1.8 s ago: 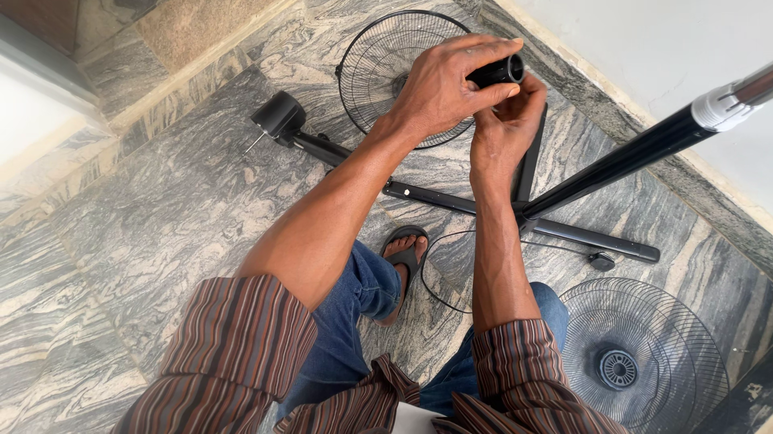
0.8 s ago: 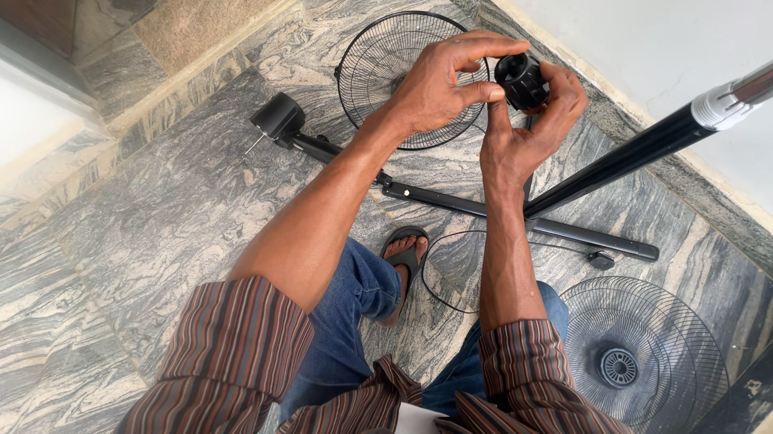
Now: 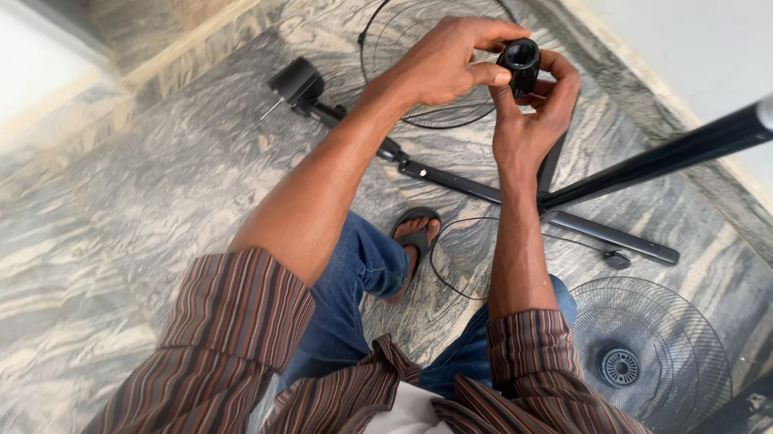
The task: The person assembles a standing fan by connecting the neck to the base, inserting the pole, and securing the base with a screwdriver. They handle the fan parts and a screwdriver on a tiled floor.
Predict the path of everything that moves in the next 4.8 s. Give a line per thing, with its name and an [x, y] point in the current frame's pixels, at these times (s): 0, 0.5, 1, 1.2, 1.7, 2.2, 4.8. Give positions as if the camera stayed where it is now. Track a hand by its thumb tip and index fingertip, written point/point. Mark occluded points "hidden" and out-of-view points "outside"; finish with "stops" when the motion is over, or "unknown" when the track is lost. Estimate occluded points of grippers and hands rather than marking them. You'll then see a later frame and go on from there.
black plastic neck connector: [519, 65] [391, 167] [378, 151] [372, 161] stops
left hand: [504, 77]/[523, 33] [419, 100]/[415, 78] [428, 109]/[400, 112] [438, 108]/[411, 107] [534, 112]/[528, 83] [728, 121]/[748, 73] [688, 145]/[689, 113]
right hand: [491, 73]/[538, 58] [398, 168]/[407, 169] [381, 177]/[395, 159] [387, 177]/[400, 163] [553, 174]/[578, 176] [677, 136]/[712, 134] unknown

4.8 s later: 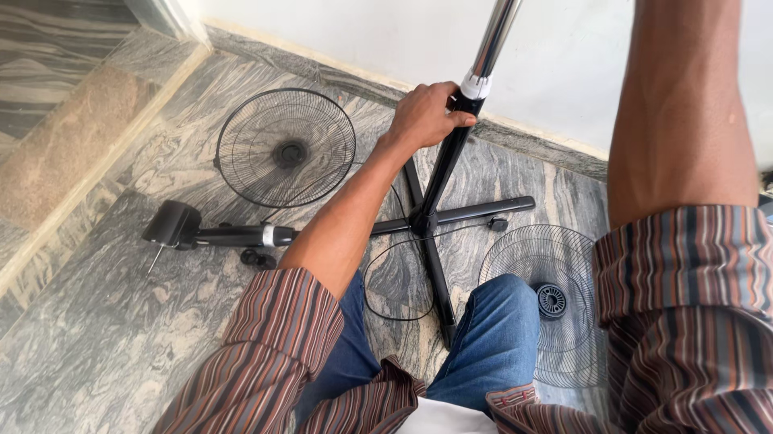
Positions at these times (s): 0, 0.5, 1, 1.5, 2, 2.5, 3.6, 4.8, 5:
chrome inner pole: hidden hidden [494, 16] [505, 10] [506, 19] [505, 21] [502, 34] stops
left hand: [472, 123]/[460, 103] [482, 107]/[473, 75] [479, 108]/[471, 76] [485, 107]/[475, 78] [485, 111]/[474, 81] [486, 110]/[475, 80] [482, 126]/[471, 97] stops

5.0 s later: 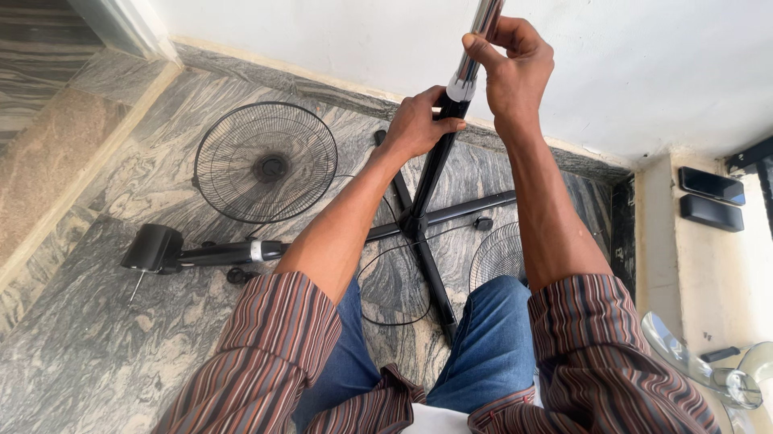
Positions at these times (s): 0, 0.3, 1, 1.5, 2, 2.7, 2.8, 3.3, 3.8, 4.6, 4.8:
chrome inner pole: [479, 34] [487, 23] [491, 38] [491, 38] [491, 38] [491, 38] [491, 38] [491, 38] [498, 35] stops
left hand: [467, 125]/[455, 97] [468, 127]/[454, 101] [465, 125]/[456, 102] [467, 124]/[457, 103] [454, 129]/[457, 110] [457, 143]/[450, 146] [458, 146]/[452, 151] [461, 156]/[452, 157] [466, 155]/[453, 157] [481, 116]/[466, 91] [481, 103]/[470, 80]
right hand: [471, 37]/[481, 28] [461, 64]/[472, 57] [451, 98]/[467, 85] [451, 94]/[460, 75] [446, 81]/[460, 89] [439, 81]/[452, 92] [444, 89]/[447, 93] [439, 95]/[446, 103] [448, 68]/[468, 74] [468, 80]/[475, 73] [488, 30]/[497, 19]

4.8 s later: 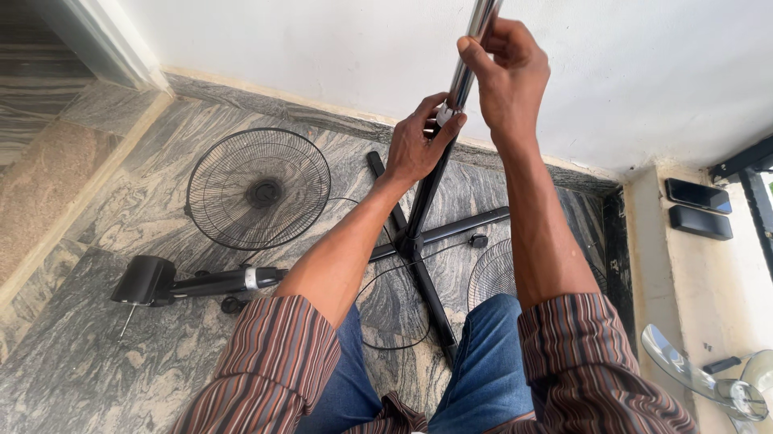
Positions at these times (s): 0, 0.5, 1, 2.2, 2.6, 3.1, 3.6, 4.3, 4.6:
black power cord with plug: [378, 274] [378, 274] [378, 274] [378, 274] [378, 274] [378, 274] [378, 274] [430, 270] [427, 272]
chrome inner pole: [472, 51] [469, 48] [468, 45] [462, 83] hidden hidden hidden hidden hidden
left hand: [460, 119]/[449, 96] [455, 120]/[446, 95] [455, 120]/[445, 96] [461, 121]/[450, 94] [476, 129]/[461, 122] [420, 244]/[407, 221] [403, 322]/[363, 303] [437, 261]/[414, 259] [436, 276]/[419, 270]
right hand: [462, 50]/[470, 39] [446, 93]/[458, 80] [450, 90]/[461, 82] [472, 123]/[496, 85] [489, 245]/[496, 235] [470, 231]/[464, 228] [499, 218]/[492, 213] [492, 198]/[487, 195] [486, 185]/[483, 182]

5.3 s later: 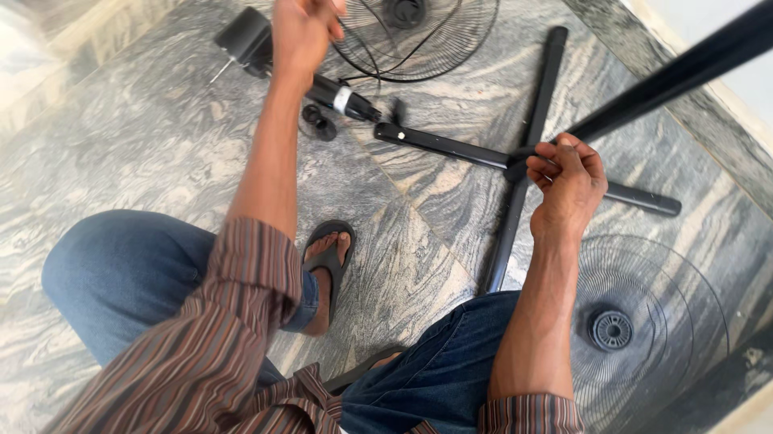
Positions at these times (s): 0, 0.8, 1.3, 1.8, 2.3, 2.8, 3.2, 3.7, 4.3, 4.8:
wire fan grille with slotted hub: [622, 328] [622, 328] [625, 335] [549, 304] [431, 134] [376, 21] stops
black power cord with plug: [356, 54] [267, 30] stops
black cone-shaped base cover: [519, 163] [519, 163] [519, 163] [519, 163] [519, 163] [519, 163] [507, 171] [509, 165] [530, 159] [654, 81]
left hand: [338, 7]/[338, 8] [467, 169]/[470, 159] [555, 298]/[552, 278] [451, 263]/[463, 246] [349, 202]/[346, 184] [350, 72]/[349, 75] [518, 180]/[512, 142] [536, 168]/[529, 146] [544, 176]/[542, 133] [667, 124]/outside
right hand: [566, 141]/[562, 138] [650, 185]/[649, 179] [618, 423]/[619, 427] [553, 398]/[557, 381] [497, 194]/[514, 177] [447, 194]/[448, 179] [592, 221]/[612, 215] [623, 247]/[632, 249] [553, 202]/[566, 206] [621, 169]/[634, 159]

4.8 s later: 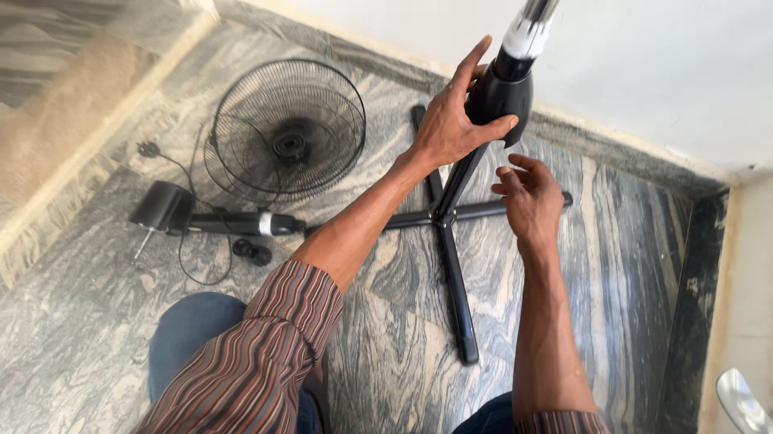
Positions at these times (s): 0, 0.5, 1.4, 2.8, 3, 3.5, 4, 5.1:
black cone-shaped base cover: [499, 102] outside [447, 103] [232, 270] [238, 262] stops
left hand: [511, 127]/[483, 43] outside [383, 85]/[442, 105] [251, 267]/[207, 278] [307, 264]/[281, 258] [413, 261]/[406, 237] [417, 223]/[425, 192] [422, 221]/[426, 196]
right hand: [505, 167]/[510, 157] [543, 148]/[543, 131] [467, 154]/[463, 149] [467, 120]/[460, 118] [526, 113]/[518, 108] [526, 145]/[520, 141] [448, 254]/[454, 236] [450, 219]/[453, 192]

